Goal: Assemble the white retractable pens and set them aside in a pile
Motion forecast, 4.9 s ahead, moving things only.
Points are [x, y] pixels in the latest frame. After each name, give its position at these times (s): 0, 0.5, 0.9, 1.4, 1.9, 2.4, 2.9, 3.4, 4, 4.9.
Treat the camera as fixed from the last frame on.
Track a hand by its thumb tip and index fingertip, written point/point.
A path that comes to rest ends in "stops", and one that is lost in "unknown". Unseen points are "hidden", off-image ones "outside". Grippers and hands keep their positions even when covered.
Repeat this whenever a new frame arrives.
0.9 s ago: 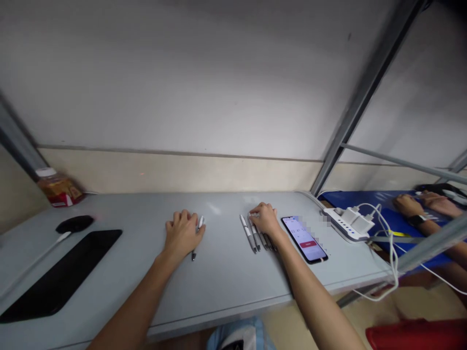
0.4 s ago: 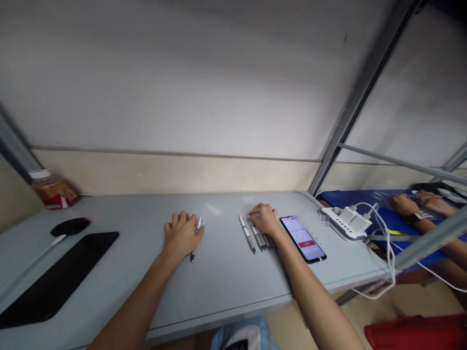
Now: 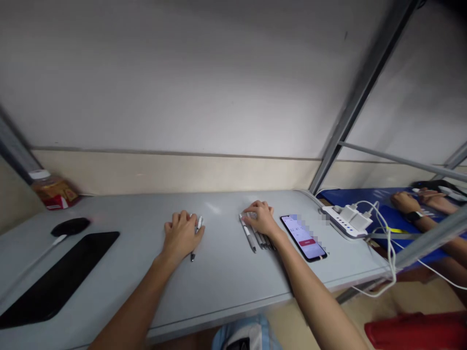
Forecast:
white retractable pen: [197, 237] [197, 237] [197, 237] [197, 237] [209, 229] [220, 219] [222, 222] [223, 219] [224, 223] [225, 226]
left hand: [203, 226]/[196, 227] [203, 227]/[197, 227] [204, 227]/[196, 229] [204, 227]/[197, 229] [214, 227]/[210, 229] [218, 224]/[219, 224] [209, 221]/[212, 228] [215, 222]/[215, 226] [218, 226]/[219, 226] [221, 229]/[220, 232]
right hand: [243, 218]/[244, 214] [241, 221]/[244, 216] [242, 220]/[245, 212] [245, 220]/[246, 215] [237, 219]/[236, 207] [235, 215]/[236, 223] [235, 216]/[237, 229] [236, 217]/[233, 218] [230, 225]/[227, 220] [227, 229]/[225, 229]

